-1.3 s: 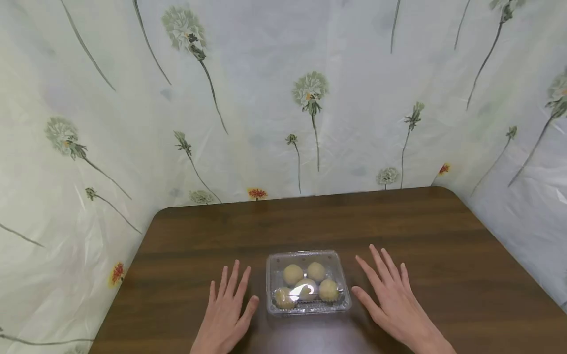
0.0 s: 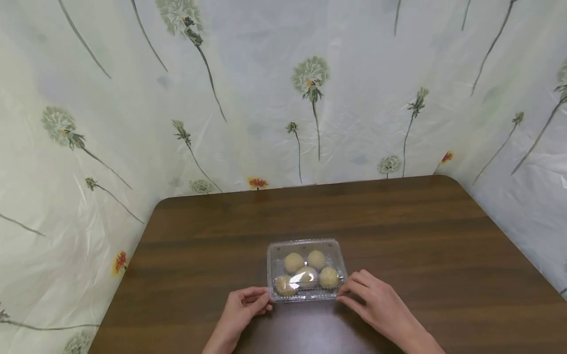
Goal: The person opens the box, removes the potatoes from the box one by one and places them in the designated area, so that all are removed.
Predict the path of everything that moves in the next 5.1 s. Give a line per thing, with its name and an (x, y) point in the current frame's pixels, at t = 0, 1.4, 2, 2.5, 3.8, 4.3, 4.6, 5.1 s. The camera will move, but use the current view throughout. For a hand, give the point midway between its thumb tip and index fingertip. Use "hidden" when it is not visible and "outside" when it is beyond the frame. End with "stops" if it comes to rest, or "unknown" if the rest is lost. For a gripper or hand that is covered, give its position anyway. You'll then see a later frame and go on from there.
left hand: (282, 289) (284, 290) (285, 284) (283, 278) stops
right hand: (347, 294) (354, 281) (351, 282) (360, 258) (341, 269) (335, 267) stops

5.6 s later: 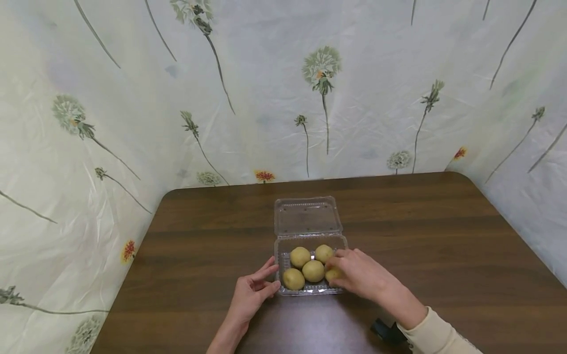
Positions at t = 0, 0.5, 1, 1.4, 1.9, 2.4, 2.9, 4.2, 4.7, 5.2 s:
small yellow potato: (335, 275) (335, 271) (333, 267) (334, 265) (338, 264) (343, 259) (348, 251) (357, 243) (360, 242) (362, 242)
right hand: (338, 274) (337, 265) (338, 263) (340, 259) (344, 256) (349, 251) (355, 243) (365, 235) (367, 233) (370, 233)

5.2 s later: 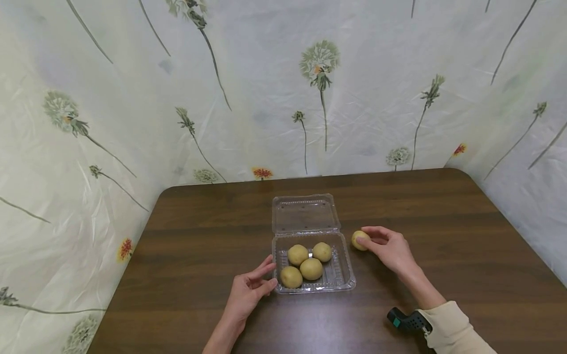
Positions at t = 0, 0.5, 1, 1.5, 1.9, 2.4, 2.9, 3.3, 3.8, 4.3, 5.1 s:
right hand: (368, 231) (368, 231) (370, 231) (371, 230) (377, 230) (381, 231) (386, 236) (380, 242) (368, 249) (356, 257) (345, 259)

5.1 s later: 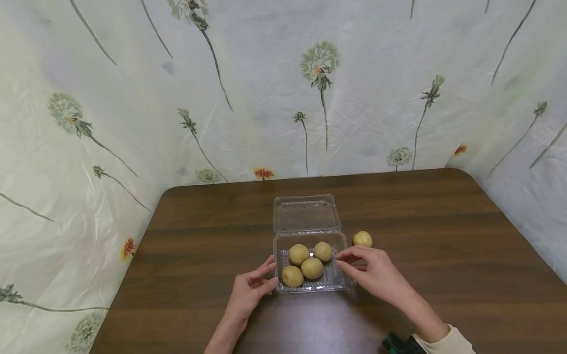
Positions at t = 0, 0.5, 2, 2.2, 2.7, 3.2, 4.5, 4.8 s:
right hand: (345, 258) (337, 260) (321, 261) (321, 263) (320, 265) (319, 266) (323, 260) (327, 258)

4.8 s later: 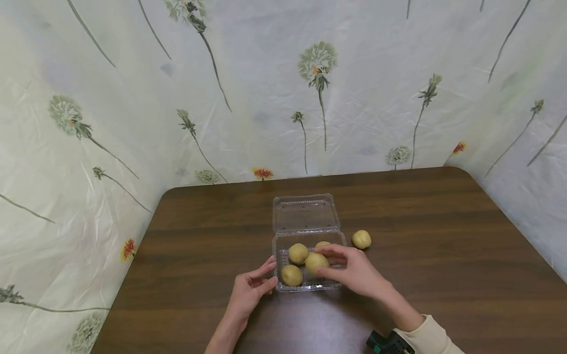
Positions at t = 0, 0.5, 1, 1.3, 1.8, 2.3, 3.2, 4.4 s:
larger yellow potato: (317, 264) (322, 263) (326, 264) (327, 265) (329, 265) (335, 262) (342, 258) (353, 256)
right hand: (326, 256) (332, 254) (336, 255) (337, 256) (339, 255) (345, 254) (352, 251) (364, 248)

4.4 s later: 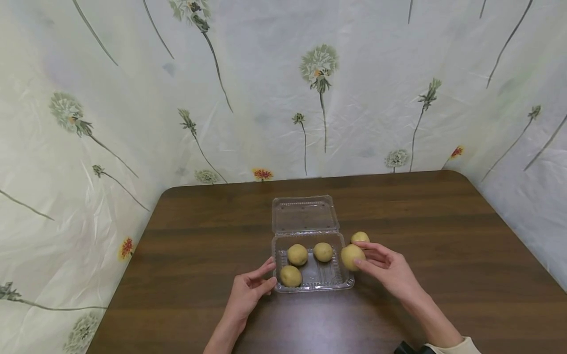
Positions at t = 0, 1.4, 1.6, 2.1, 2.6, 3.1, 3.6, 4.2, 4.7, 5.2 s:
larger yellow potato: (353, 258) (363, 258) (364, 258) (366, 259) (373, 258) (378, 255) (380, 251) (381, 247) (383, 243) (381, 240)
right hand: (363, 249) (374, 250) (374, 250) (376, 251) (382, 250) (388, 246) (390, 243) (391, 238) (393, 234) (390, 233)

